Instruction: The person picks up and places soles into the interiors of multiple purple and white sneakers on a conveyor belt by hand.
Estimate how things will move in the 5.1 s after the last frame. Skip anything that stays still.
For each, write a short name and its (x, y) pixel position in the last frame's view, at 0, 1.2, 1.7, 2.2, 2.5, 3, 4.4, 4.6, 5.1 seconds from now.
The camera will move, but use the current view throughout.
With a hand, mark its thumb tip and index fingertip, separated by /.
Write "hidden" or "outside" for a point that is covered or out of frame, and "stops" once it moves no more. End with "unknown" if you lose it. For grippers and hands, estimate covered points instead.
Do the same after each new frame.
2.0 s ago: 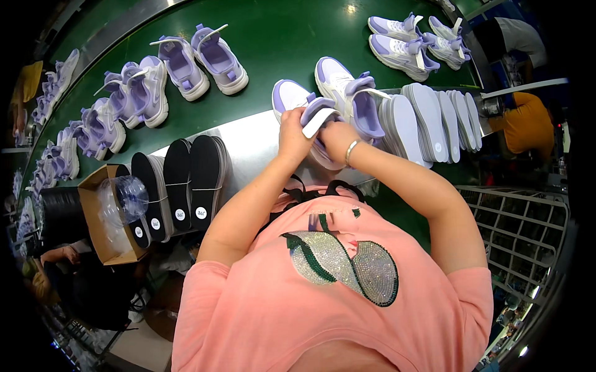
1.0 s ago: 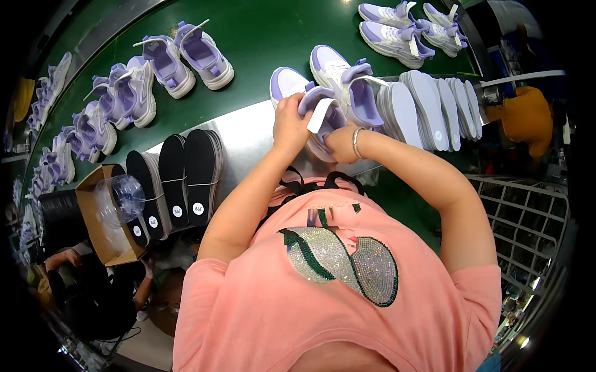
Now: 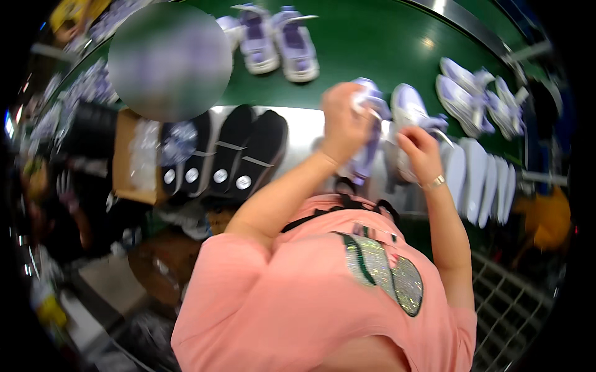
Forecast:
purple and white sneaker: (365, 126) (355, 119) (355, 119) (355, 119) (355, 119) (355, 119) (355, 119) (355, 119) (357, 105)
purple and white sneaker: (412, 123) (404, 142) (403, 140) (402, 141) (401, 140) (404, 141) (406, 142) (410, 144) (390, 132)
pale lavender insole: hidden (475, 169) (471, 190) (421, 164) (416, 156) hidden (413, 158) (420, 159) (391, 152)
left hand: (368, 109)/(362, 90) (414, 135)/(428, 109) (411, 125)/(407, 112) (413, 132)/(409, 123) (414, 133)/(410, 124) (416, 134)/(415, 123) (409, 142)/(409, 127) (421, 148)/(419, 125) (390, 141)/(384, 107)
right hand: (398, 138)/(398, 138) (470, 179)/(480, 177) (472, 181)/(467, 186) (426, 187)/(433, 177) (420, 172)/(422, 171) (412, 164)/(412, 165) (432, 184)/(432, 172) (422, 190)/(420, 183) (396, 182)/(399, 166)

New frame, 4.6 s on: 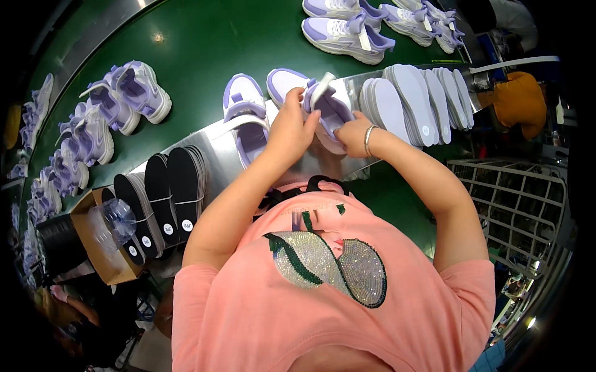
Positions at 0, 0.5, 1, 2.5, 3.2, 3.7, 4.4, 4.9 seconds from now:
purple and white sneaker: (246, 119) (234, 104) (203, 59) stops
purple and white sneaker: (312, 110) (285, 109) (246, 45) stops
purple and white sneaker: (346, 39) (346, 39) (346, 39) (324, 37) (322, 107) (324, 109) (316, 105) (317, 104)
purple and white sneaker: (342, 9) (342, 9) (342, 9) (348, 10) (367, 83) stops
pale lavender insole: (330, 119) (293, 129) hidden (251, 45) stops
pale lavender insole: hidden hidden hidden hidden (404, 108) (412, 129) (338, 109) (339, 114)
left hand: (313, 113)/(298, 90) (278, 123)/(253, 93) (328, 36)/(319, 26) (304, 104)/(291, 93) (318, 101)/(309, 79) (318, 90)/(314, 85) (320, 101)/(315, 86) (321, 102)/(318, 88)
right hand: (348, 151)/(343, 144) (304, 164)/(301, 145) (440, 153)/(430, 155) (339, 38)/(344, 38) (388, 113)/(397, 106) (399, 125)/(403, 126) (338, 127)/(338, 119) (348, 131)/(346, 126)

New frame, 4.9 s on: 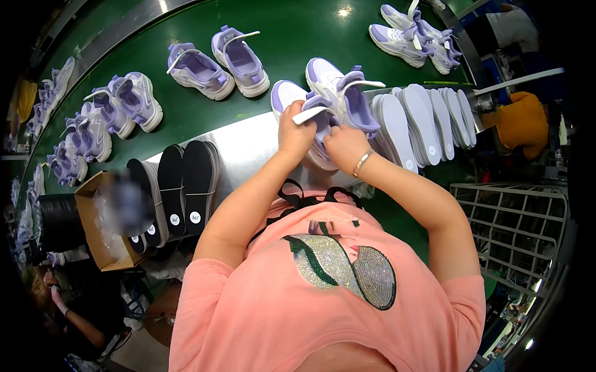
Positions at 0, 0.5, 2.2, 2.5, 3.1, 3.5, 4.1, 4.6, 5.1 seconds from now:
purple and white sneaker: (301, 121) (306, 121) (286, 116) stops
purple and white sneaker: (342, 97) (342, 97) (347, 117) (346, 119) (343, 118) (346, 118) stops
pale lavender insole: (321, 131) hidden (298, 131) stops
pale lavender insole: hidden hidden (423, 112) (428, 111) (359, 129) (360, 125) (361, 126) (362, 127) (359, 135)
left hand: (310, 121)/(307, 106) (313, 121)/(309, 105) (349, 108)/(345, 85) (343, 97)/(336, 91) (347, 103)/(340, 98) (348, 104)/(342, 99) (350, 105)/(344, 97) (350, 105)/(344, 99) (338, 120)/(334, 108)
right hand: (335, 151)/(333, 146) (322, 146)/(312, 131) (413, 121)/(421, 116) (425, 126)/(433, 125) (357, 142)/(365, 134) (367, 144)/(371, 142) (358, 143)/(353, 134) (369, 153)/(372, 152) (388, 128)/(381, 120)

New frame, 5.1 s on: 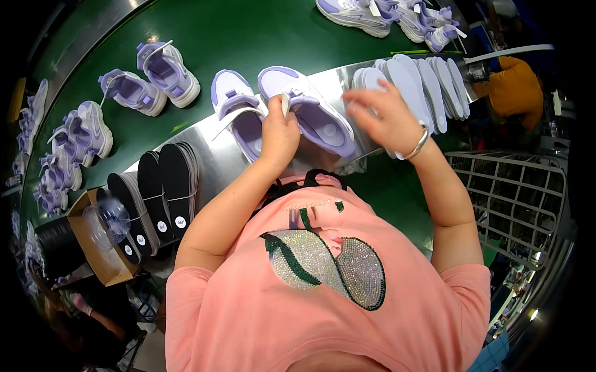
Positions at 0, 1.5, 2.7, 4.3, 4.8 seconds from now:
purple and white sneaker: (306, 110) (241, 39) stops
purple and white sneaker: (354, 15) (354, 7) (303, 77) (307, 105) (309, 103)
purple and white sneaker: outside outside (332, 51) (355, 75) (355, 75)
pale lavender insole: (320, 126) (244, 39) stops
pale lavender insole: hidden (396, 81) (396, 81) (341, 122) (341, 121)
left hand: (291, 112)/(285, 98) (252, 65)/(246, 50) (294, 99)/(279, 79) (312, 99)/(309, 84) (318, 103)/(314, 88)
right hand: (350, 119)/(343, 107) (368, 35)/(369, 28) (323, 88)/(334, 89) (351, 143)/(357, 130) (327, 127)/(326, 124)

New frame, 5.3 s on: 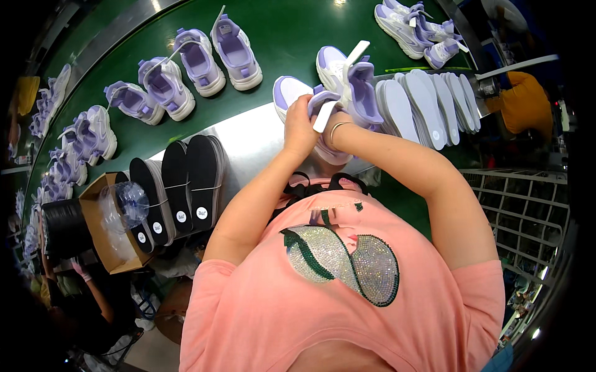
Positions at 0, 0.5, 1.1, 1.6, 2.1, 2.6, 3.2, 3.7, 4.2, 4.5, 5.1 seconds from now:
purple and white sneaker: (305, 118) (313, 116) (318, 118) (294, 116) (309, 93) stops
purple and white sneaker: (349, 86) (349, 86) (349, 86) (355, 91) (354, 107) (348, 110) (347, 109) (350, 111) stops
pale lavender insole: (333, 133) (334, 132) (336, 132) (305, 126) (324, 104) stops
pale lavender insole: hidden hidden hidden hidden (421, 99) (408, 136) (374, 119) (372, 119) (370, 118) (368, 118) (366, 121)
left hand: (316, 111)/(311, 97) (318, 118)/(312, 101) (323, 107)/(318, 100) (278, 97)/(270, 78) (361, 88)/(349, 74) (353, 92)/(345, 87) (351, 97)/(346, 89) (356, 93)/(349, 89) (358, 92)/(352, 87) (358, 93)/(351, 88) (351, 102)/(346, 94)
right hand: (328, 141)/(318, 127) (339, 160)/(339, 153) (336, 164)/(339, 160) (372, 128)/(374, 119) (421, 112)/(430, 105) (411, 126)/(411, 134) (394, 137)/(398, 134) (363, 129)/(364, 127) (369, 129)/(367, 127) (382, 143)/(382, 140) (384, 143)/(382, 135)

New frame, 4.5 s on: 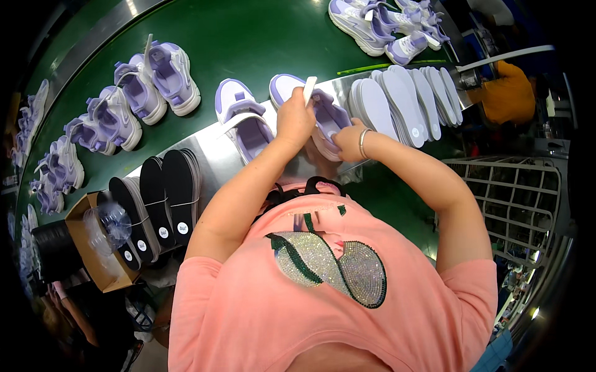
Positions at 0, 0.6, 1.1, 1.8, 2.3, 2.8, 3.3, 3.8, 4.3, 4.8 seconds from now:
purple and white sneaker: (243, 120) (243, 120) (243, 120) (208, 42) (201, 54) stops
purple and white sneaker: (311, 115) (308, 115) (309, 120) (249, 49) (241, 46) stops
purple and white sneaker: (358, 27) (358, 27) (358, 27) (358, 27) (351, 31) (323, 30) (306, 109) (312, 113) (307, 115) (305, 113)
purple and white sneaker: (370, 4) (370, 4) (370, 4) (370, 4) (365, 11) (350, 16) (335, 79) (354, 93) stops
pale lavender insole: (329, 123) (323, 129) (323, 128) (256, 56) (247, 45) (247, 45) (247, 45) (247, 45) hidden hidden
pale lavender insole: hidden hidden hidden (384, 115) (384, 115) (384, 115) (384, 115) (384, 112) (339, 132) (334, 124)
left hand: (311, 100)/(304, 95) (302, 112)/(297, 103) (297, 124)/(283, 101) (241, 49)/(221, 23) (292, 136)/(292, 122) (289, 121)/(284, 111) (309, 115)/(297, 93) (308, 95)/(303, 85) (313, 104)/(303, 90) (311, 110)/(299, 89)
right hand: (342, 153)/(344, 149) (342, 156)/(341, 146) (331, 160)/(328, 155) (342, 78)/(342, 67) (379, 40)/(389, 24) (346, 36)/(351, 35) (333, 127)/(341, 117) (380, 125)/(389, 118) (359, 148)/(363, 146) (345, 142)/(351, 133)

